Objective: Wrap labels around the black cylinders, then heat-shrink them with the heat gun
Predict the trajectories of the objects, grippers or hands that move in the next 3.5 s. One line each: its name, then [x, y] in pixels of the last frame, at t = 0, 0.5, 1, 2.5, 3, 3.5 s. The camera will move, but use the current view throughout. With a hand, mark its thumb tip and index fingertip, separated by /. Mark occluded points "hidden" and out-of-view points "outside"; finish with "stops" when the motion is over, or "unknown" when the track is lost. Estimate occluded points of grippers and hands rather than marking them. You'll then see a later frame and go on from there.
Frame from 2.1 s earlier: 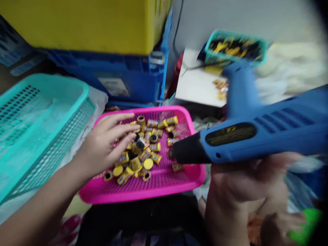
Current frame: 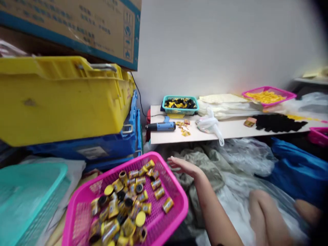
pink basket of yellow-labelled cylinders: hidden [144, 213] [159, 199] [147, 192] [197, 182] [242, 173]
right hand: [172, 156]/[169, 156] [200, 187]/[187, 180] unknown

